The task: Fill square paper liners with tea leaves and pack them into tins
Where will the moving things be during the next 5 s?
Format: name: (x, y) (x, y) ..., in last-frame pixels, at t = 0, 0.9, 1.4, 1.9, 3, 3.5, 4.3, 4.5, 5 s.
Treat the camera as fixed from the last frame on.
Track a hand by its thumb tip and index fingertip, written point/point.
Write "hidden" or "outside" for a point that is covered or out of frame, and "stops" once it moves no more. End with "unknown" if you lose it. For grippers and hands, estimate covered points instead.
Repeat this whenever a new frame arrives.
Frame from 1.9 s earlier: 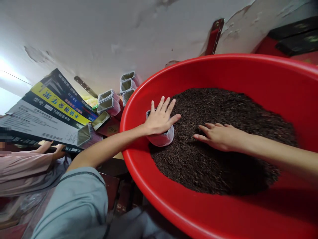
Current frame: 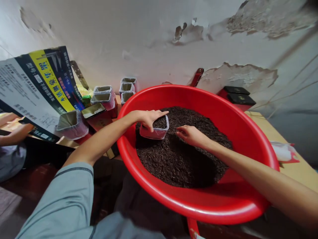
red rectangular tea tin: (155, 129) (152, 131) (152, 131) (152, 131) (152, 132) (154, 132) (151, 135) (151, 131) (151, 131)
white paper liner: (155, 129) (157, 116) (157, 115) (160, 117) (155, 122) (159, 112) (158, 124) (155, 123) (160, 125)
left hand: (152, 133)/(168, 112) (142, 112)/(147, 103) (135, 102)/(140, 98) (149, 118)/(152, 115) (147, 132)/(154, 116) (163, 127)/(154, 111) (155, 125)/(162, 117) (155, 125)/(163, 119) (156, 123)/(157, 124)
right hand: (177, 132)/(175, 130) (172, 110)/(173, 100) (176, 105)/(181, 104) (157, 132)/(152, 113) (153, 123)/(149, 124) (151, 113)/(155, 116) (149, 117)/(157, 121) (157, 124)/(159, 129) (154, 121)/(159, 123)

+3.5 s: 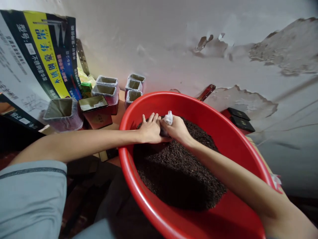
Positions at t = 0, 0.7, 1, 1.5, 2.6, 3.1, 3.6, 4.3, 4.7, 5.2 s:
black tin lid: (113, 153) (113, 153) (113, 153) (113, 153) (113, 153) (113, 150) (131, 143) (164, 130) stops
white paper liner: (167, 121) (165, 134) (161, 132) (166, 135) (162, 136) (158, 132) (159, 132) hidden hidden hidden
left hand: (169, 139)/(161, 118) (161, 134)/(169, 127) (161, 135)/(171, 130) (163, 132)/(163, 134) (163, 133)/(165, 133) (114, 157)/(114, 139) unknown
right hand: (160, 121)/(164, 125) (159, 126)/(167, 132) (166, 136)/(167, 141) (164, 132)/(167, 133) (169, 148)/(163, 148) (170, 149)/(164, 144) (170, 150)/(164, 144) (172, 157)/(166, 150) (175, 153)/(171, 153) (171, 151)/(167, 144)

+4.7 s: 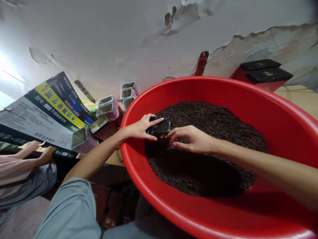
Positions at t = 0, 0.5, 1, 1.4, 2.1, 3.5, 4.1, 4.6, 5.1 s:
red rectangular tea tin: (158, 136) (159, 137) (159, 137) (159, 137) (160, 138) (161, 135) (160, 133) (209, 94) (209, 106)
black tin lid: (160, 126) (160, 127) (159, 127) (160, 127) (161, 128) (162, 128) (160, 126) (170, 85) (175, 113)
left hand: (155, 140)/(163, 119) (156, 140)/(165, 120) (156, 140)/(164, 120) (156, 140)/(165, 120) (156, 139)/(165, 121) (159, 141)/(166, 115) (158, 140)/(165, 114) (196, 99)/(162, 51) (204, 65)/(210, 2)
right hand: (173, 144)/(171, 145) (174, 143)/(169, 137) (175, 149)/(164, 136) (178, 143)/(170, 135) (180, 146)/(172, 137) (171, 144)/(165, 123) (177, 141)/(174, 112) (185, 121)/(224, 87) (190, 124)/(232, 89)

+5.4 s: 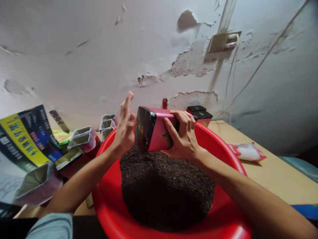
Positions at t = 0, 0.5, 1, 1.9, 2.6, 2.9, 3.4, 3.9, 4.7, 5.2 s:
red rectangular tea tin: (161, 129) hidden hidden (207, 127) stops
red rectangular tea tin: (74, 163) (74, 163) (74, 163) (81, 171) (111, 157) (129, 148) (127, 163) (123, 170) (123, 170) (127, 164)
black tin lid: (144, 129) hidden hidden (207, 124) stops
white paper liner: hidden hidden hidden hidden hidden (136, 148) (128, 163) (127, 157) (131, 155) (132, 158)
left hand: (131, 117)/(131, 93) (147, 135)/(143, 122) (153, 144)/(151, 134) (87, 152)/(86, 150) unknown

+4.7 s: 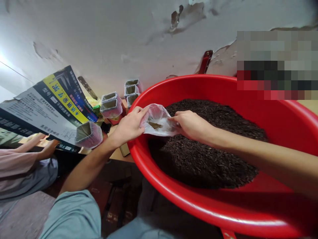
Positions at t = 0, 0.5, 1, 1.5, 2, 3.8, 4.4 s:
red rectangular tea tin: (159, 135) (159, 128) (159, 129) (162, 130) (162, 131) (160, 126) (162, 129)
white paper liner: (158, 121) (159, 124) (158, 127) (158, 128) (158, 131) (160, 124) (163, 126)
left hand: (141, 127)/(149, 108) (148, 129)/(153, 116) unknown
right hand: (176, 127)/(170, 125) (172, 132)/(166, 120) (169, 138)/(167, 125) (196, 122)/(196, 118) (200, 119)/(203, 112) (211, 113)/(217, 106) (179, 141)/(181, 135)

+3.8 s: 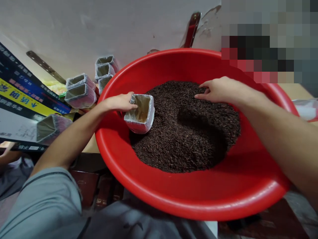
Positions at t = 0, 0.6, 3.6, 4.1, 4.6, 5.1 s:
handful of dark tea leaves: hidden hidden hidden hidden (169, 123) (168, 98)
left hand: (136, 109)/(135, 98) (143, 87)/(142, 85) unknown
right hand: (191, 97)/(197, 89) (159, 129)/(162, 123) (154, 129)/(159, 119) (154, 128)/(161, 123) (165, 132)/(163, 125) (159, 102)/(163, 94)

